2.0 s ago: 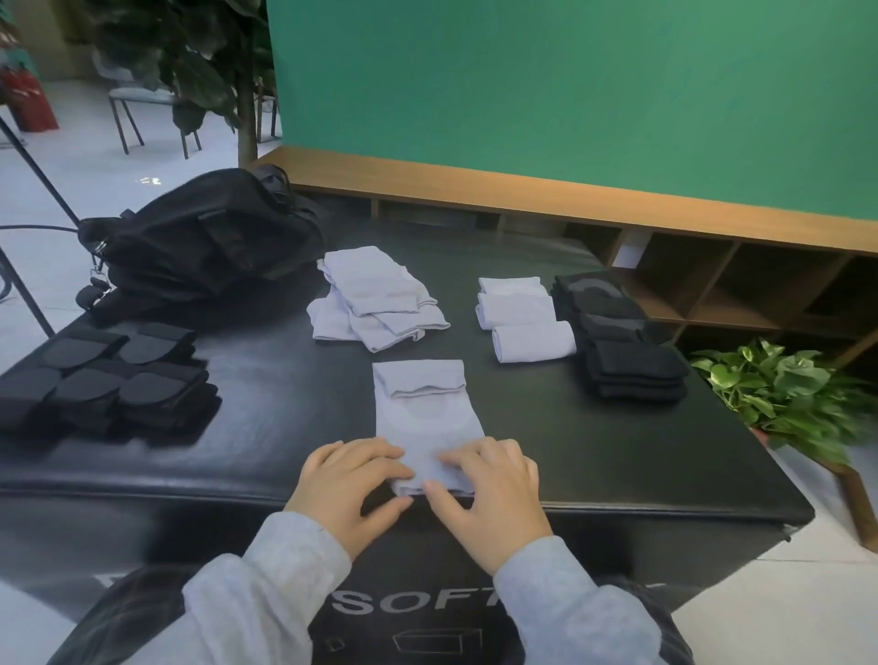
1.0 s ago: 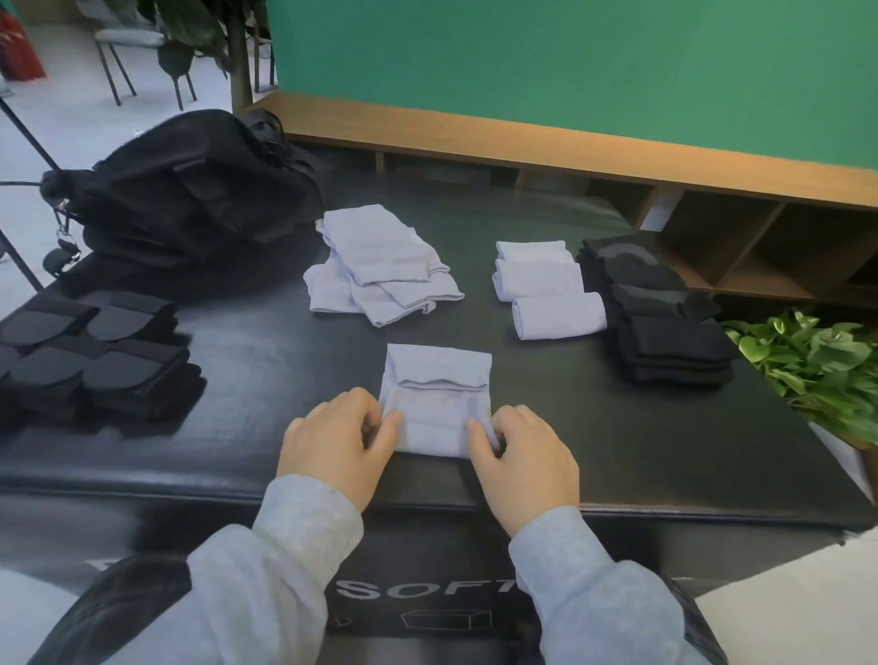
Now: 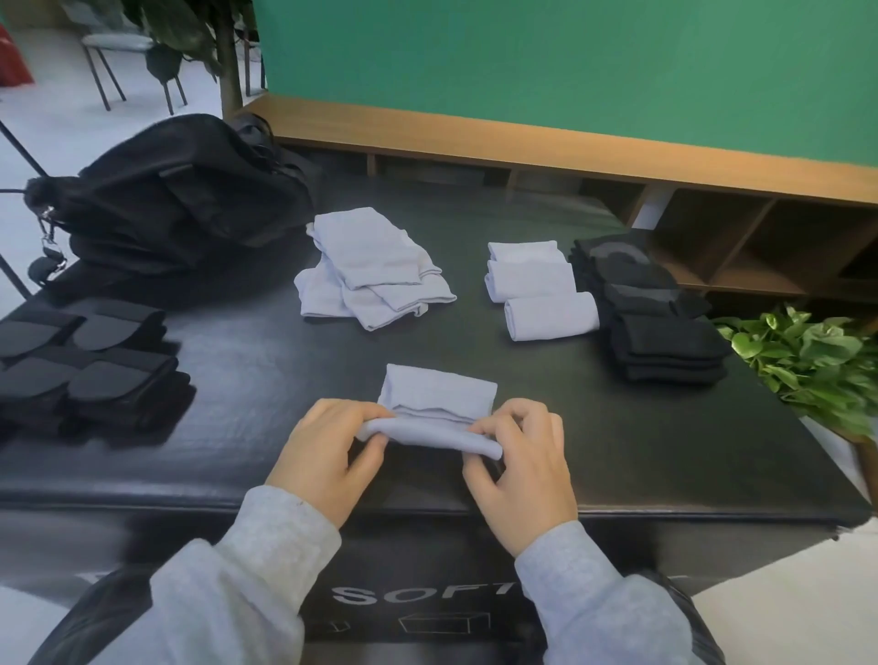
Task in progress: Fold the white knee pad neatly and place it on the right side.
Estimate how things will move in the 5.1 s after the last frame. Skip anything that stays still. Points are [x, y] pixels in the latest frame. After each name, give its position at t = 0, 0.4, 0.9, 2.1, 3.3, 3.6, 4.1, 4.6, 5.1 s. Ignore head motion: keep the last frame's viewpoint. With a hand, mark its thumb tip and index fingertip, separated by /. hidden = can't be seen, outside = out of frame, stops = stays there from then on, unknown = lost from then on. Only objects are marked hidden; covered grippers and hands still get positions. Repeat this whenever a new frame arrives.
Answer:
white knee pad: [434, 414] [433, 414] [432, 403] [457, 356] [527, 344] [551, 339] [559, 330] [554, 339] [554, 339]
left hand: [378, 437]/[396, 429] [390, 427]/[392, 412] [392, 367]/[382, 378] [445, 366]/[437, 354] [509, 395]/[521, 364] [539, 391]/[549, 358] [554, 373]/[555, 325] [429, 350]/[417, 316] [409, 321]/[395, 294]
right hand: [467, 454]/[467, 441] [471, 427]/[475, 433] [477, 382]/[495, 419] [542, 361]/[553, 321] [588, 330]/[576, 324] [597, 343]/[581, 339] [566, 346]/[552, 344] [486, 389]/[502, 364] [483, 375]/[501, 331]

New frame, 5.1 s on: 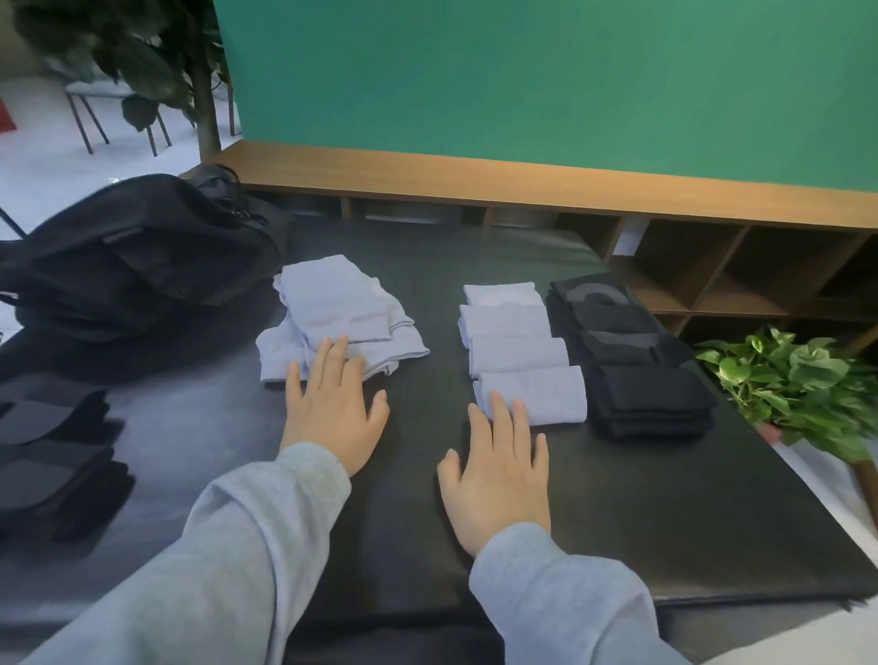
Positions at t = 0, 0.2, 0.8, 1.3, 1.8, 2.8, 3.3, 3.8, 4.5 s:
white knee pad: [335, 299] [335, 299] [335, 299] [335, 299] [335, 304] [346, 323] [370, 387] [377, 411] [380, 416]
left hand: [376, 384]/[362, 353] [376, 381]/[353, 344] [371, 385]/[348, 343] [371, 383]/[351, 345] [343, 370]/[349, 359] [377, 399]/[368, 359] [365, 489]/[404, 473] [354, 478]/[356, 466] [338, 457]/[322, 454]
right hand: [456, 443]/[475, 391] [455, 444]/[472, 397] [458, 442]/[465, 409] [459, 442]/[466, 409] [459, 441]/[464, 410] [460, 439]/[466, 407] [433, 477]/[415, 443] [419, 468]/[424, 473] [422, 450]/[438, 455]

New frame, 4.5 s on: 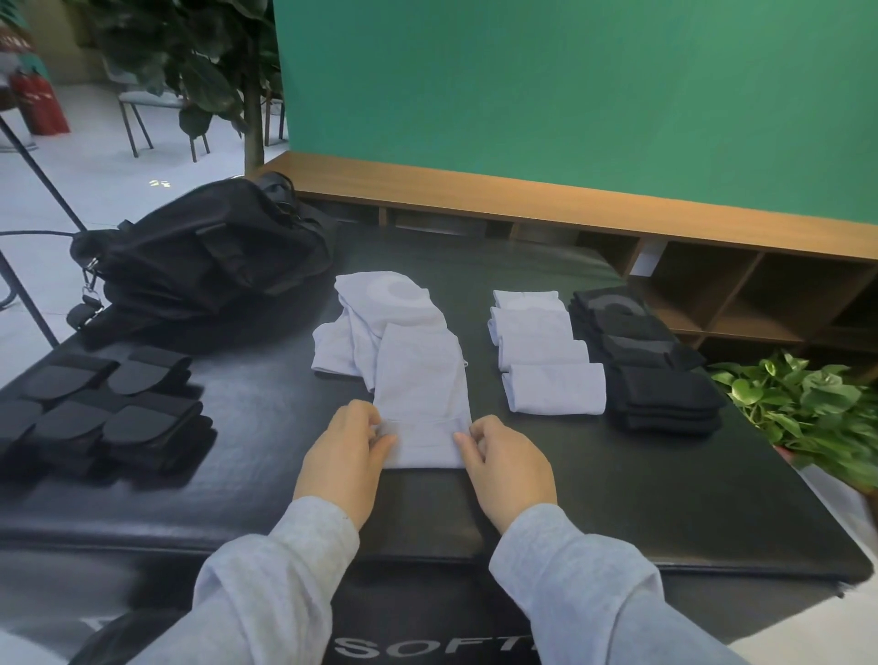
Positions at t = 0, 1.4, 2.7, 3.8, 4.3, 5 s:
white knee pad: [421, 396] [422, 422] [426, 485] [437, 463] [434, 463] [430, 460]
left hand: [387, 426]/[375, 421] [416, 480]/[392, 447] [375, 386]/[405, 400] [436, 535]/[438, 486] [429, 556]/[423, 508] [420, 525]/[420, 513]
right hand: [460, 425]/[472, 432] [447, 451]/[443, 441] [434, 411]/[436, 382] [462, 502]/[455, 478] [478, 547]/[447, 500] [467, 504]/[455, 506]

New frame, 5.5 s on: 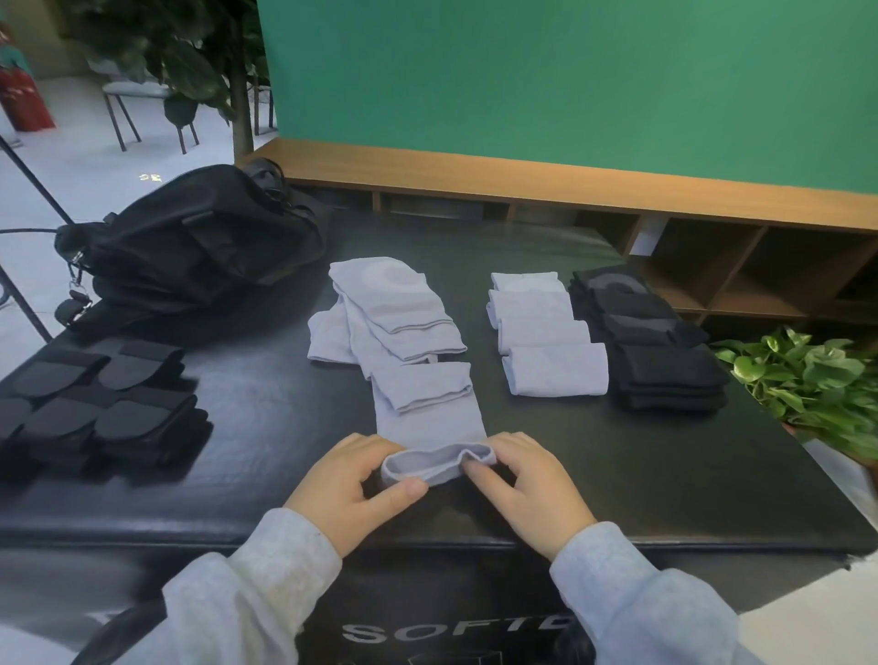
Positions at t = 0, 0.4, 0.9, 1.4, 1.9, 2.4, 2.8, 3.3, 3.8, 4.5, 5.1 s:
white knee pad: [429, 424] [428, 420] [428, 421] [429, 417] [444, 443] [439, 445] [439, 426] [437, 432] [462, 439] [551, 435] [561, 440]
left hand: [424, 489]/[418, 473] [408, 438]/[408, 438] [388, 451]/[398, 437] [392, 471]/[403, 436] [413, 471]/[410, 482] [407, 445]/[416, 436] [398, 399]/[385, 430] [388, 412]/[385, 411] [413, 426]/[431, 420] [433, 435]/[436, 420] [427, 436]/[434, 425]
right hand: [464, 457]/[472, 472] [470, 429]/[478, 448] [479, 431]/[479, 417] [466, 464]/[448, 417] [480, 465]/[476, 469] [481, 449]/[481, 458] [481, 405]/[489, 428] [476, 418]/[482, 403] [441, 459]/[429, 445] [511, 433]/[513, 422] [572, 473]/[540, 443]

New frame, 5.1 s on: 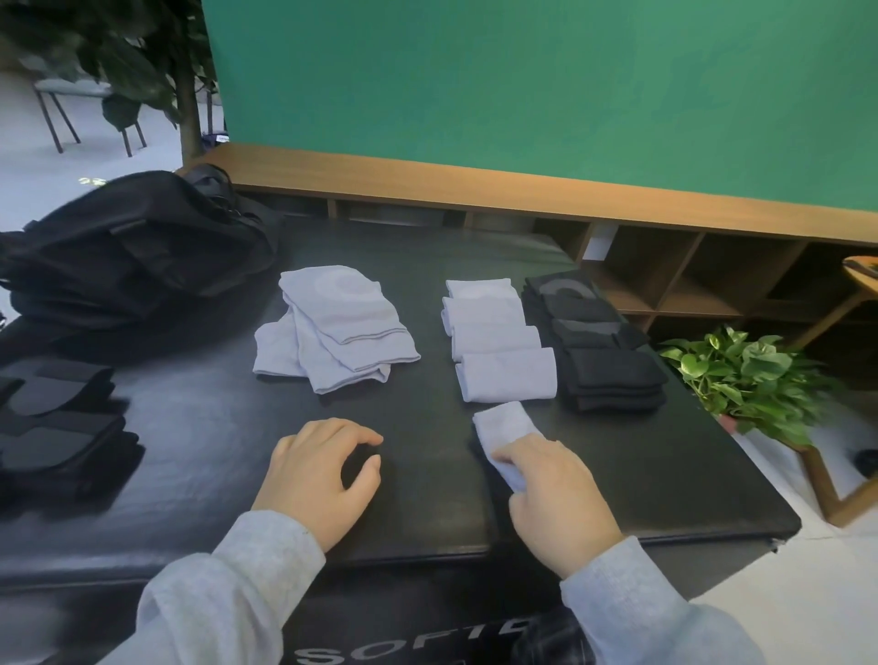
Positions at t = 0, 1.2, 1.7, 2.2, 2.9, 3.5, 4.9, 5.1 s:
white knee pad: [512, 444] [538, 419] [530, 420] stops
white knee pad: [340, 302] [340, 302] [340, 302] [338, 302] [350, 335] [352, 317] [330, 348] [332, 367]
left hand: [376, 448]/[384, 437] [375, 439]/[380, 412] [363, 395]/[366, 354] [374, 363]/[356, 333] [368, 420]/[358, 382] [354, 368]/[361, 347] [316, 468]/[329, 428] [327, 488]/[332, 453]
right hand: [521, 477]/[490, 449] [458, 463]/[449, 422] [405, 434]/[398, 406] [396, 430]/[391, 398] [407, 431]/[403, 396] [374, 445]/[360, 388] [387, 444]/[383, 425] [395, 458]/[386, 441]

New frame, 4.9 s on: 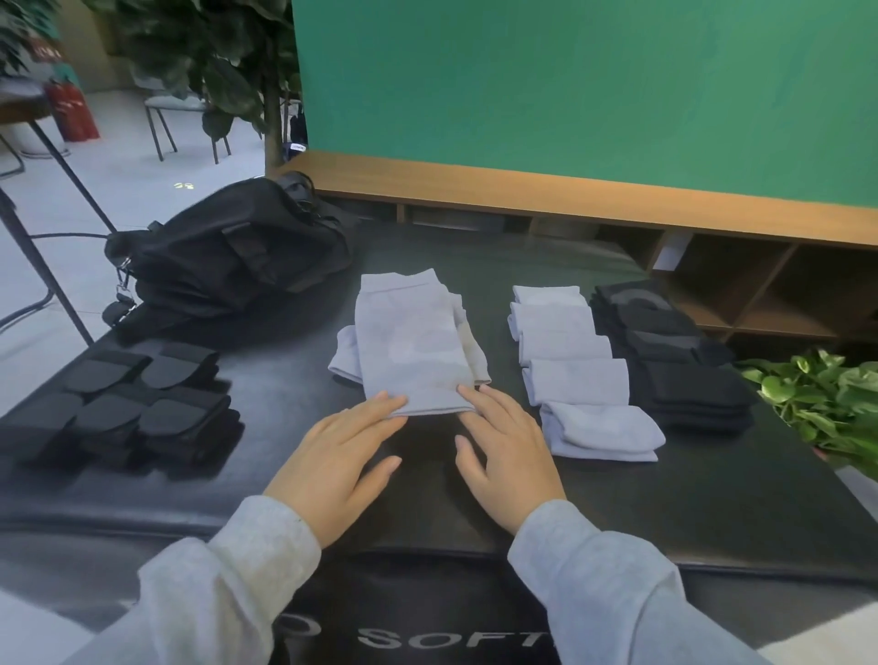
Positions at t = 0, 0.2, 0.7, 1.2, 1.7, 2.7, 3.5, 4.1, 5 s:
white knee pad: [410, 346] [413, 364] [418, 411] [415, 403] [414, 404] [426, 433] [418, 460] [429, 496] [440, 508]
left hand: [395, 457]/[405, 421] [405, 477]/[409, 445] [403, 485]/[382, 472] [398, 442]/[360, 473] [384, 437]/[370, 446] [403, 447]/[378, 443] [358, 499]/[373, 472] [371, 470]/[389, 443] [380, 571]/[430, 528]
right hand: [458, 442]/[453, 423] [466, 455]/[458, 439] [477, 479]/[466, 469] [473, 437]/[478, 448] [457, 413]/[476, 433] [421, 490]/[416, 484] [446, 485]/[456, 510] [481, 493]/[491, 533] [495, 567]/[479, 521]

